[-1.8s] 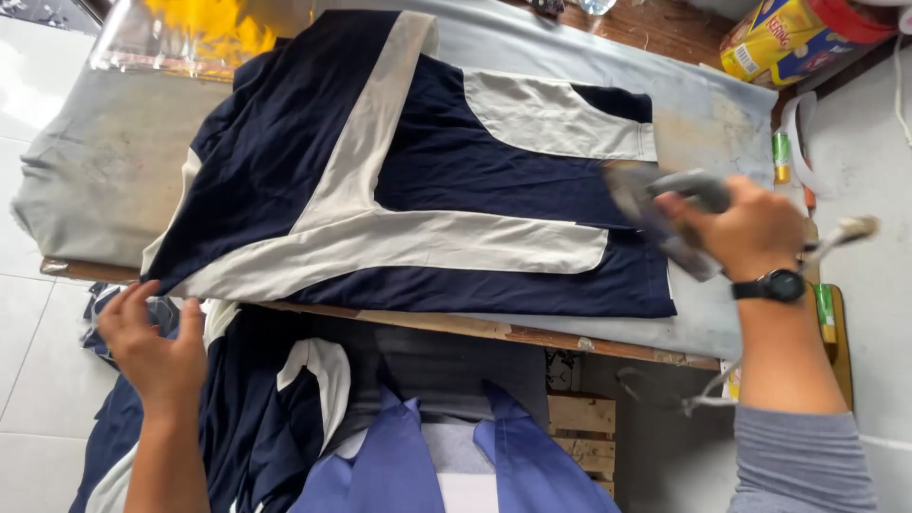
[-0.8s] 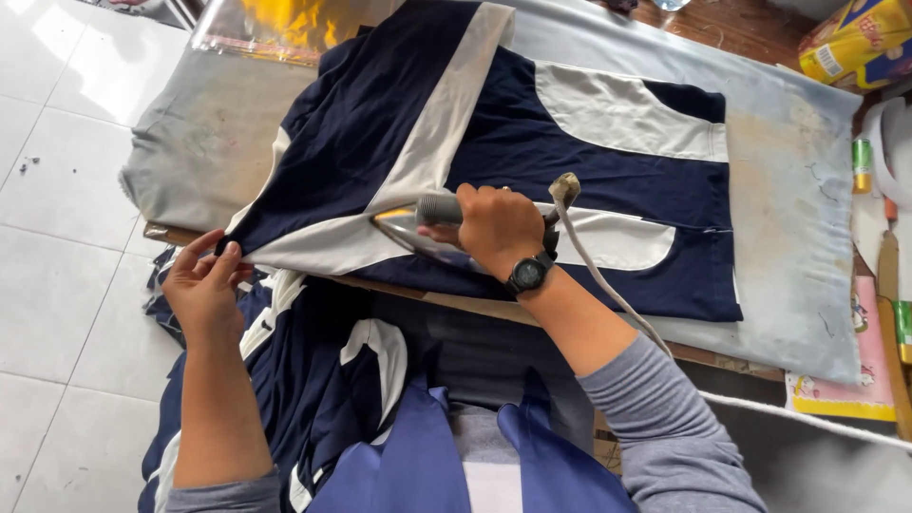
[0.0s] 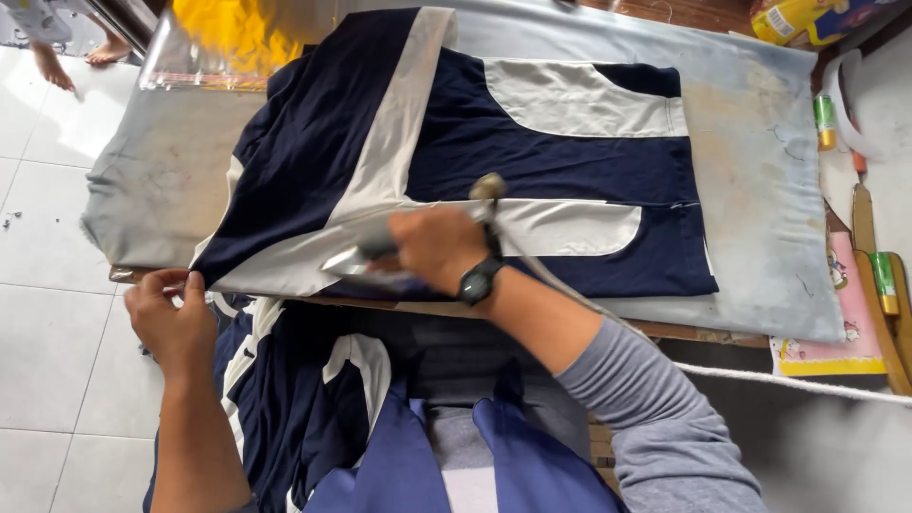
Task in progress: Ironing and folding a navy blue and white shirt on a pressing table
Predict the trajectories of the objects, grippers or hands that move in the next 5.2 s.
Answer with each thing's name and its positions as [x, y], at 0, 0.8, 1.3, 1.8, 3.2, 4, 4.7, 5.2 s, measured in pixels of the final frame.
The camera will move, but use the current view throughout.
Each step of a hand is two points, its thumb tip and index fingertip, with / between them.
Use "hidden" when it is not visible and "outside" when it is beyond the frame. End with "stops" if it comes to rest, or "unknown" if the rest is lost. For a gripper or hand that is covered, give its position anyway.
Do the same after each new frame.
grey electric iron: [396, 256] [668, 249] [571, 256] [465, 258] [628, 269] [547, 167] [736, 157] [770, 163]
left hand: [196, 279]/[185, 278] [444, 263]/[439, 212] [429, 268]/[423, 216] [284, 268]/[275, 228] [443, 240]/[436, 193] [451, 246]/[427, 182] [448, 239]/[425, 176] [448, 241]/[426, 183]
right hand: [397, 242]/[403, 238] [644, 254]/[697, 231] [555, 254]/[599, 226] [442, 268]/[476, 234] [613, 283]/[658, 258] [526, 181]/[563, 148] [730, 115]/[780, 147] [546, 253]/[558, 201]

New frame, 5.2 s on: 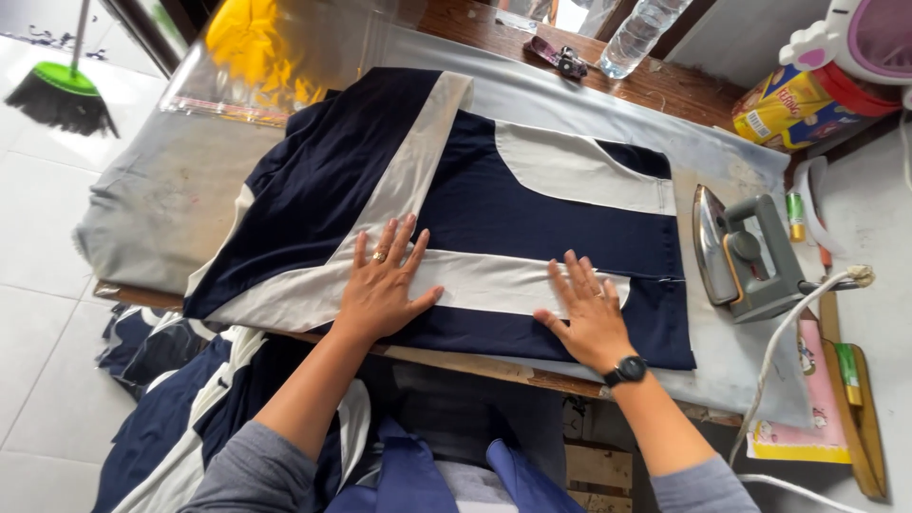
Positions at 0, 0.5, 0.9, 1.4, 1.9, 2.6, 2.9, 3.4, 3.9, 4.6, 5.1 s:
navy and white shirt: [442, 228] [442, 228] [442, 228] [442, 228] [442, 228] [459, 234] [456, 239] [473, 217] [473, 234] [460, 233] [465, 231]
left hand: [441, 291]/[426, 233] [442, 288]/[427, 230] [441, 287]/[427, 231] [440, 285]/[426, 228] [438, 286]/[424, 228] [350, 109]/[333, 89] [344, 88]/[335, 85] [373, 51]/[356, 42] [461, 302]/[475, 295] [296, 299]/[315, 268] [280, 304]/[297, 303]
right hand: [535, 312]/[550, 263] [519, 317]/[539, 272] [484, 309]/[500, 277] [513, 323]/[521, 313] [486, 340]/[496, 340] [446, 318]/[457, 260] [444, 326]/[456, 261] [446, 328]/[460, 260] [482, 304]/[501, 276] [535, 191]/[541, 193] [645, 316]/[669, 309]

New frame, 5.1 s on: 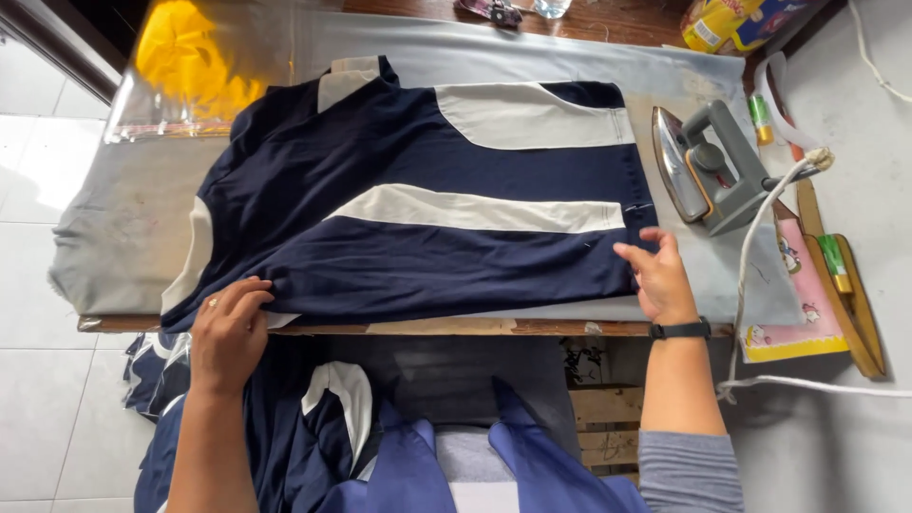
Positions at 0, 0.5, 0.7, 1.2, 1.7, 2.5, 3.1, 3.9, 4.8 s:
left hand: [256, 305]/[271, 300] [226, 321]/[258, 295] [199, 341]/[250, 297] [202, 348]/[256, 304] [356, 267]/[361, 234] [423, 227]/[403, 192] [428, 239]/[425, 197] [430, 245]/[437, 209] [442, 278]/[441, 213]
right hand: [618, 248]/[641, 236] [616, 217]/[615, 176] [617, 237]/[610, 188] [630, 264]/[616, 207] [522, 239]/[528, 211] [532, 238]/[558, 200] [610, 200]/[625, 202] [608, 250]/[614, 181] [588, 220]/[583, 195]

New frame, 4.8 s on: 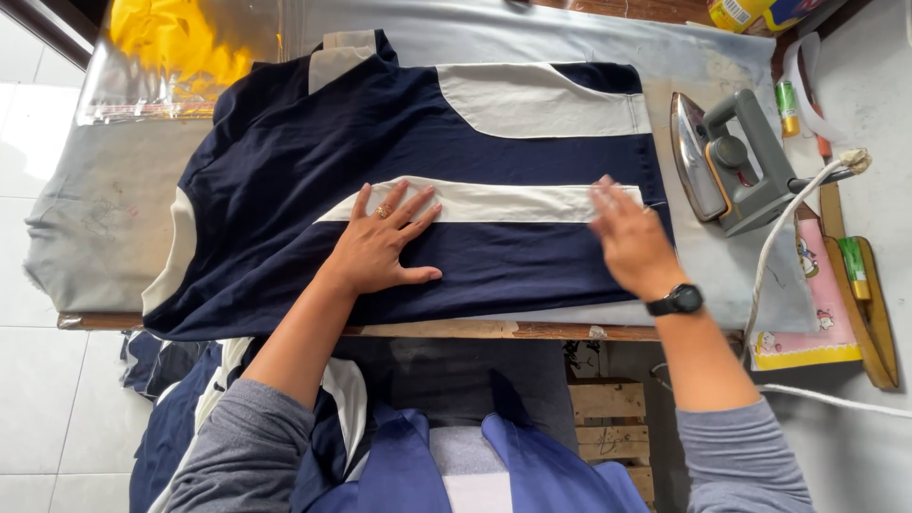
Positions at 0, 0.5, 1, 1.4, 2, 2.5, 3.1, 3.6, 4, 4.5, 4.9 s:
grey electric iron: [728, 160] [718, 152] [580, 228] [509, 229] [359, 270] [330, 265] [546, 284] [625, 149] [475, 110] [346, 127] [302, 119]
navy and white shirt: [413, 188] [413, 188] [413, 188] [413, 188] [417, 196] [424, 192] stops
left hand: [439, 277]/[439, 207] [439, 288]/[438, 206] [420, 259]/[412, 193] [272, 272]/[261, 242] [228, 296]/[207, 310] [231, 307]/[202, 311] [254, 245]/[228, 220] [215, 171]/[212, 172] [184, 155]/[181, 164] [172, 172]/[137, 162] [178, 172]/[145, 162]
right hand: [596, 219]/[591, 191] [718, 119]/[780, 107] [551, 228]/[604, 200] [484, 239]/[530, 201] [347, 273]/[366, 244] [309, 257]/[328, 238] [531, 296]/[558, 261] [597, 140]/[621, 136] [453, 121]/[492, 95] [329, 150]/[362, 112] [264, 134]/[305, 108]

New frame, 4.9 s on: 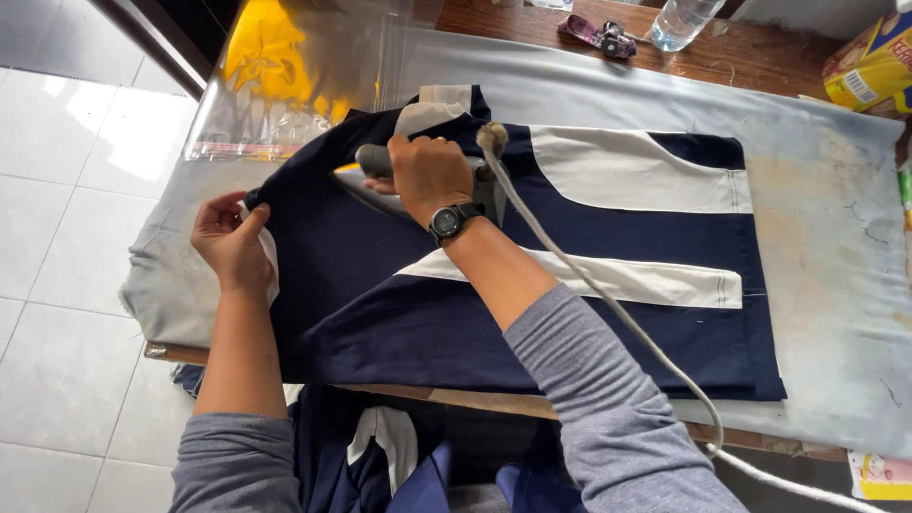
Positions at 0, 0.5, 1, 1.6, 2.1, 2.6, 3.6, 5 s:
grey electric iron: [410, 182] [685, 191] [841, 238] stops
navy and white shirt: [506, 254] [502, 252] [517, 254] [499, 239] [480, 285] [487, 269] [484, 291] [492, 293]
left hand: [270, 207]/[243, 196] [265, 219]/[273, 195] [329, 137]/[312, 164] [298, 129]/[291, 97] [266, 288]/[294, 255] [372, 164]/[350, 157] [257, 252]/[248, 248] [279, 208]/[270, 194]
right hand: [362, 184]/[404, 161] [648, 156]/[696, 164] [798, 166]/[858, 126] [713, 172]/[713, 158] [768, 312]/[741, 314] [669, 310]/[691, 284] [743, 276]/[758, 277] [727, 220]/[732, 209]

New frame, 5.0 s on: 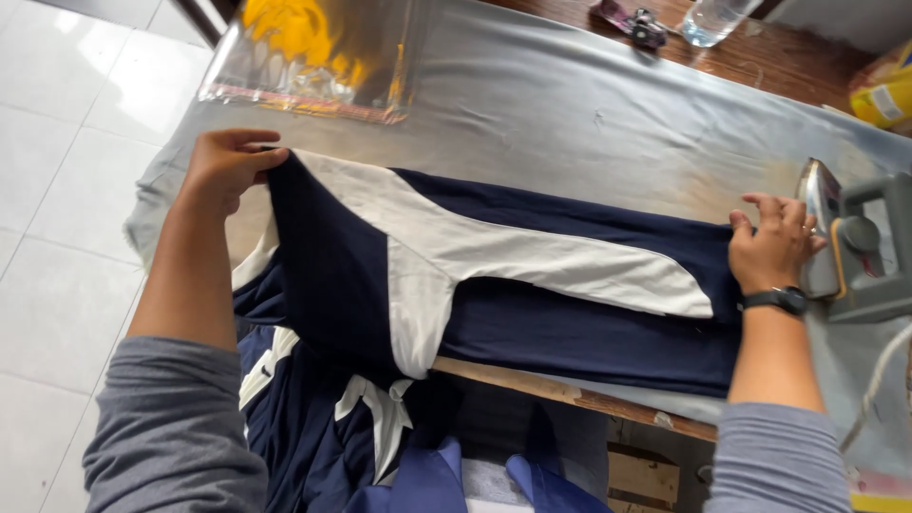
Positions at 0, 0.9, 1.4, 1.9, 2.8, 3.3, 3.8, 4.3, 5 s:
grey electric iron: [855, 245] [855, 245] [855, 245] [855, 245] [855, 245] [855, 245] [855, 245] [858, 228] [729, 194]
navy and white shirt: [492, 271] [514, 255] stops
left hand: [287, 156]/[280, 140] [272, 105]/[272, 102] [270, 200]/[269, 182] [242, 261]/[264, 246] [230, 278]/[257, 246] [340, 265]/[335, 240] [433, 306]/[434, 302] [403, 260]/[393, 242] [340, 223]/[331, 210]

